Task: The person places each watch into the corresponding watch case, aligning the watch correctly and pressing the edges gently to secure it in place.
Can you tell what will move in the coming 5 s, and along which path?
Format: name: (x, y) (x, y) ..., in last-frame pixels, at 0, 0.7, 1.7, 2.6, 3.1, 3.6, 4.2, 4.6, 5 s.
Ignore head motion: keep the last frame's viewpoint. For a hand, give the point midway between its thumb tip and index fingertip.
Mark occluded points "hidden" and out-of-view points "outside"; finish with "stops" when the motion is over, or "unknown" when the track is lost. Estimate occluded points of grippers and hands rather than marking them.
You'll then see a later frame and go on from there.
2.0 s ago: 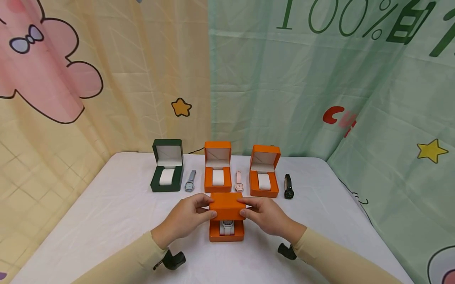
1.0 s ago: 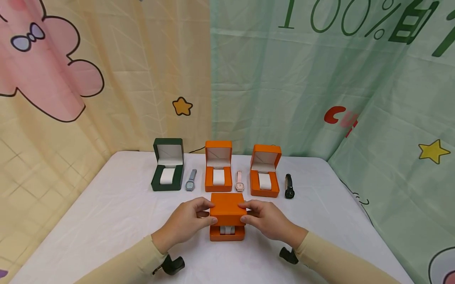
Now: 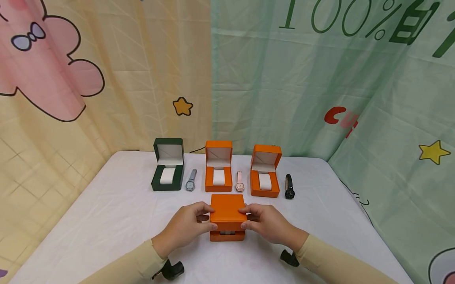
left hand: (215, 221) (215, 225) (215, 227) (166, 173) (161, 172) (162, 174) stops
right hand: (237, 220) (238, 225) (238, 225) (213, 179) (193, 179) (191, 184) (190, 187) stops

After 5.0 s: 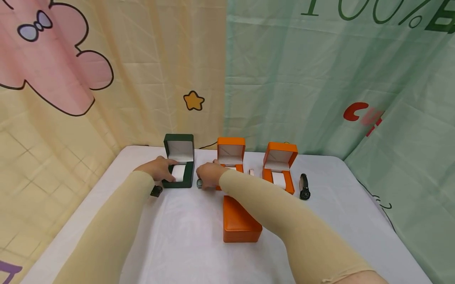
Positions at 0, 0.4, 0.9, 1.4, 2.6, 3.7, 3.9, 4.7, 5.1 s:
blue-gray wristwatch: (200, 183) (199, 183) (199, 183) (198, 183) (205, 174) (223, 167) (226, 168) (232, 168) (233, 168)
white watch cushion: (178, 173) (178, 173) (178, 173) (178, 173) (178, 170) (197, 165) (204, 166) (217, 170) (222, 171)
left hand: (174, 173) (174, 173) (174, 173) (174, 174) (174, 171) (194, 166) (200, 167) (213, 170) (217, 172)
right hand: (199, 186) (198, 186) (198, 185) (197, 185) (203, 176) (220, 170) (222, 171) (228, 170) (229, 170)

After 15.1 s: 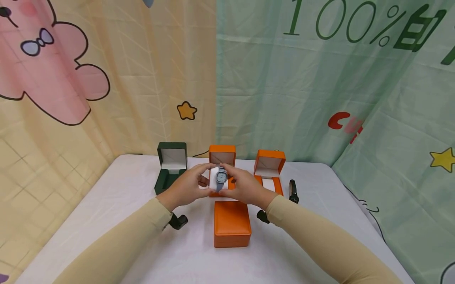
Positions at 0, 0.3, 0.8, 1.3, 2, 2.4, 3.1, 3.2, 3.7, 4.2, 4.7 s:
blue-gray wristwatch: (222, 177) (219, 178) (219, 178) (217, 178) (212, 176) (208, 176) (201, 173) (198, 172) (186, 170) (176, 169) (170, 169)
white watch cushion: (218, 179) (217, 178) (219, 180) (217, 180) (212, 177) (208, 177) (201, 174) (199, 173) (186, 172) (176, 171) (170, 171)
left hand: (214, 179) (212, 179) (214, 179) (213, 179) (207, 178) (203, 178) (195, 175) (193, 174) (181, 172) (171, 171) (166, 171)
right hand: (217, 179) (217, 179) (214, 179) (214, 180) (209, 178) (204, 179) (198, 175) (197, 174) (187, 173) (178, 172) (173, 175)

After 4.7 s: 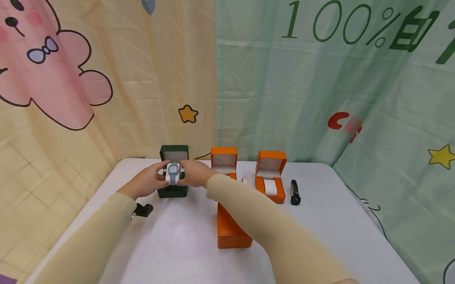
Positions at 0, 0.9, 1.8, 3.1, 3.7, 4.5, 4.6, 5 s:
blue-gray wristwatch: (173, 171) (174, 178) stops
left hand: (168, 173) (168, 180) stops
right hand: (175, 177) (176, 184) stops

